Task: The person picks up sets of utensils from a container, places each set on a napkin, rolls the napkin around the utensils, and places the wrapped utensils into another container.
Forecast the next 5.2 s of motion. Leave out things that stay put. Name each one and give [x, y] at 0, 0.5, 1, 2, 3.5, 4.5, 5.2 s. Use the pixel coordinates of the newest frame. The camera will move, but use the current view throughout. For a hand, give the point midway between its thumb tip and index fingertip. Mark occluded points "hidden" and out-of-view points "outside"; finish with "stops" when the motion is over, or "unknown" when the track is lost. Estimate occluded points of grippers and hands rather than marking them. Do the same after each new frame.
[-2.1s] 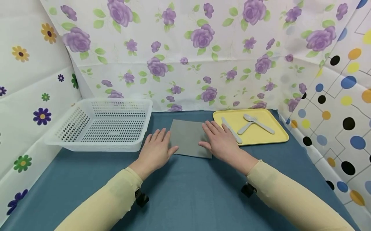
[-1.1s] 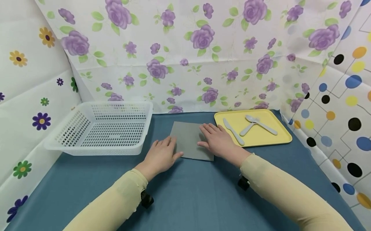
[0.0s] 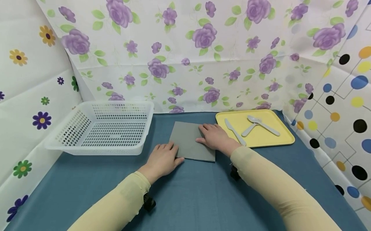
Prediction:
gray napkin: [193, 141] [193, 141] [193, 142] [192, 150] [193, 154] [201, 162] [201, 162]
left hand: [179, 152] [179, 152] [178, 152] [176, 153] [175, 150] [181, 161] [181, 164]
right hand: [196, 132] [196, 131] [197, 134] [203, 148] [214, 147] [219, 153] [213, 162]

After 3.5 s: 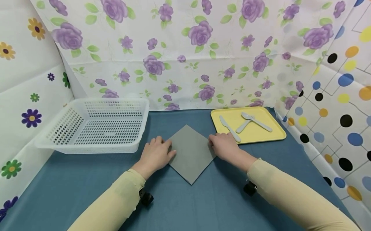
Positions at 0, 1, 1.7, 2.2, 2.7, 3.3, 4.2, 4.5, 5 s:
gray napkin: [190, 151] [197, 159] stops
left hand: [171, 148] [178, 158] [177, 161] [175, 164] stops
right hand: [209, 144] [215, 150] [209, 159] [211, 160] [213, 160] [213, 151] [215, 133] [215, 131] [217, 126]

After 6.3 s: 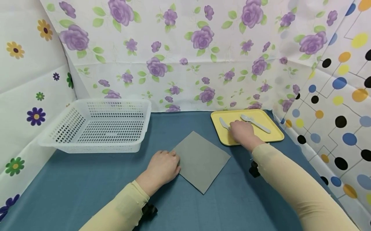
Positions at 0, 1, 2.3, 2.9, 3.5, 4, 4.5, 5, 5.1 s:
pale plastic knife: [230, 130] [229, 130] [228, 130] [228, 130] [228, 128] [228, 126] [224, 128] [216, 131] [215, 131]
right hand: [229, 129] [228, 130] [227, 131] [227, 132] [225, 128] [225, 127] [221, 128] [213, 132] [212, 133]

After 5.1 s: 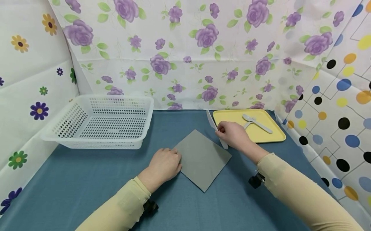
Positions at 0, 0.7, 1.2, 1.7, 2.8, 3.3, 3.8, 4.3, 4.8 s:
pale plastic knife: [217, 130] [206, 137] [201, 141] [198, 143] [196, 146] [196, 146] [195, 146] stops
right hand: [214, 132] [204, 138] [198, 140] [194, 141] [194, 142] [197, 147] [196, 152] [194, 152] [193, 152]

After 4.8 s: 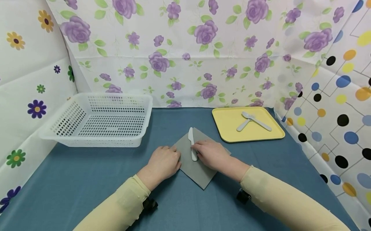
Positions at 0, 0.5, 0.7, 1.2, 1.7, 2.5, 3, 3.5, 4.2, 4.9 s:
right hand: [192, 150] [192, 150] [192, 150] [192, 150] [192, 149] [201, 144] [208, 140] [213, 136] [220, 132] [227, 128]

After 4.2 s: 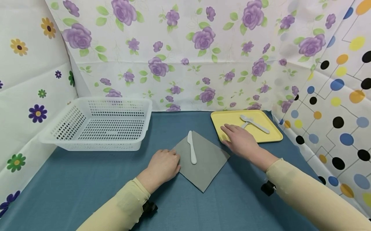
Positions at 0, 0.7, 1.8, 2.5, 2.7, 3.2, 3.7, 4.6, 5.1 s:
right hand: [219, 134] [225, 131] [232, 128] [236, 127] [237, 127] stops

